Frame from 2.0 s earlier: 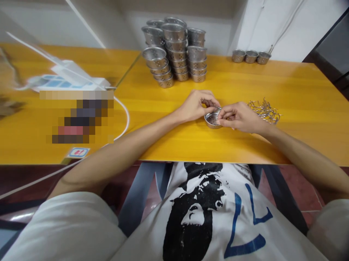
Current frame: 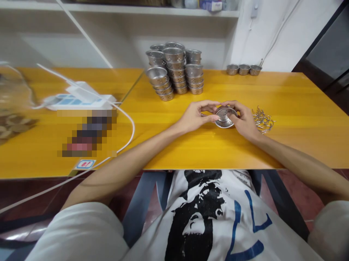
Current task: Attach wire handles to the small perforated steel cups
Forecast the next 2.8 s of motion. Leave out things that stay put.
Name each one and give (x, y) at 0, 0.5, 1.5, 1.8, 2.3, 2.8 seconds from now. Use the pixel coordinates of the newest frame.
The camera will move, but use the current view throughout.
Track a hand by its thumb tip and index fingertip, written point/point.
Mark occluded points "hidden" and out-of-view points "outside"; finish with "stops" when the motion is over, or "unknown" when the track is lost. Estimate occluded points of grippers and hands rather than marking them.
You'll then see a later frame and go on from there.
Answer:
small perforated steel cup: (225, 117) (223, 114) (269, 73) (267, 72) stops
left hand: (221, 120)/(221, 105) (220, 118)/(217, 106) (216, 115)/(214, 111) (216, 115)/(215, 112) (207, 105)/(208, 104) (167, 83)/(160, 80)
right hand: (226, 114)/(221, 108) (224, 117)/(223, 105) (263, 70)/(264, 67) (275, 76)/(274, 70) (261, 77)/(261, 78) (261, 99)/(258, 98)

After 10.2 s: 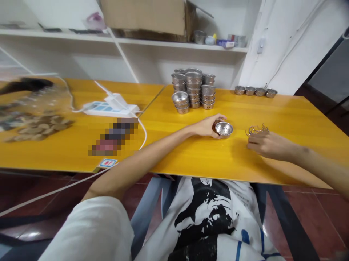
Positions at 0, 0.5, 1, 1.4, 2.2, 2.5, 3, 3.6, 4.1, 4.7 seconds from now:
small perforated steel cup: (224, 130) (230, 143) (230, 140) (230, 143) (230, 144) (230, 142) (226, 139) stops
thin curved wire handle: (247, 148) (236, 129) (241, 133) (239, 135) (231, 139) (231, 137) (229, 136) (228, 135) hidden hidden
left hand: (221, 139)/(227, 120) (224, 154)/(235, 129) (224, 149)/(234, 127) (223, 153)/(234, 131) (225, 150)/(234, 133) (225, 150)/(234, 135) (228, 151)/(235, 135) (228, 150)/(236, 135) (226, 153)/(236, 138) (226, 155)/(237, 139)
right hand: (252, 144)/(253, 148) (236, 129)/(237, 129) (239, 131)/(237, 128) (240, 129)/(238, 133) (238, 131)/(235, 137) (241, 133)/(233, 138) (240, 133)/(233, 137) (236, 134)/(228, 133) (235, 143)/(234, 146) (229, 142)/(237, 148)

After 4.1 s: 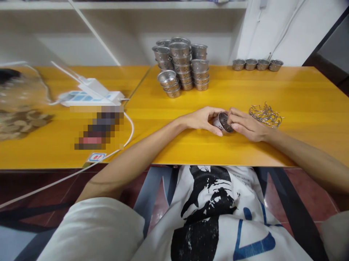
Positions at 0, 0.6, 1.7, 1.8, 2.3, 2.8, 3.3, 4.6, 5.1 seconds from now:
small perforated steel cup: (224, 122) (222, 122) (221, 123) (221, 122) (224, 111) (236, 104) (279, 81) hidden (287, 63)
left hand: (223, 138)/(234, 121) (223, 141)/(235, 122) (223, 140)/(235, 120) (223, 140)/(234, 121) (229, 127)/(229, 99) (230, 124)/(231, 95) (222, 121)/(228, 112) (222, 119)/(226, 114) (220, 117)/(223, 112)
right hand: (232, 127)/(232, 130) (226, 126)/(235, 132) (226, 127)/(235, 133) (227, 127)/(234, 133) (229, 112)/(230, 104) (235, 105)/(237, 98) (281, 84)/(284, 82) unknown

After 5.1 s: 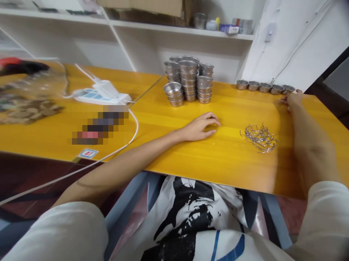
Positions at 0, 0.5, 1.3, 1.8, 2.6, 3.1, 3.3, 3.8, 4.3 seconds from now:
small perforated steel cup: (173, 89) (178, 91) (175, 78) (219, 134) (217, 138) (217, 142) (217, 144) (217, 140) (219, 142)
thin curved wire handle: hidden hidden hidden hidden hidden (238, 125) (234, 135) (226, 133) (223, 136)
left hand: (216, 132)/(220, 127) (186, 97)/(182, 87) (181, 84)/(178, 90) (217, 145)/(211, 136) (208, 152)/(222, 129) (209, 155)/(227, 128) (208, 156)/(226, 132) (212, 156)/(224, 128) (216, 157)/(223, 130)
right hand: (286, 89)/(288, 90) (277, 105)/(279, 97) (250, 123)/(248, 121) (241, 141)/(230, 131) (245, 123)/(242, 125) (233, 120)/(235, 117) (230, 125)/(232, 122) (226, 128)/(223, 130) (223, 133)/(221, 136)

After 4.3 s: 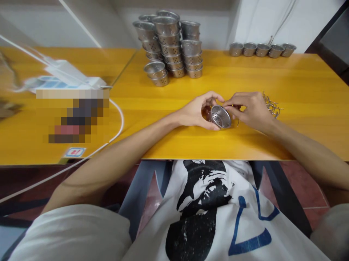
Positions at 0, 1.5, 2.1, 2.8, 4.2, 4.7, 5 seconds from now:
left hand: (220, 133)/(222, 104) (221, 126)/(220, 99) (223, 124)/(222, 103) (224, 122)/(224, 113) (221, 123)/(220, 102) (224, 123)/(222, 104) (226, 124)/(224, 113)
right hand: (223, 107)/(220, 111) (228, 106)/(224, 110) (228, 104)/(224, 108) (226, 104)/(226, 101) (228, 96)/(230, 90) (223, 101)/(225, 103) (223, 100)/(223, 103)

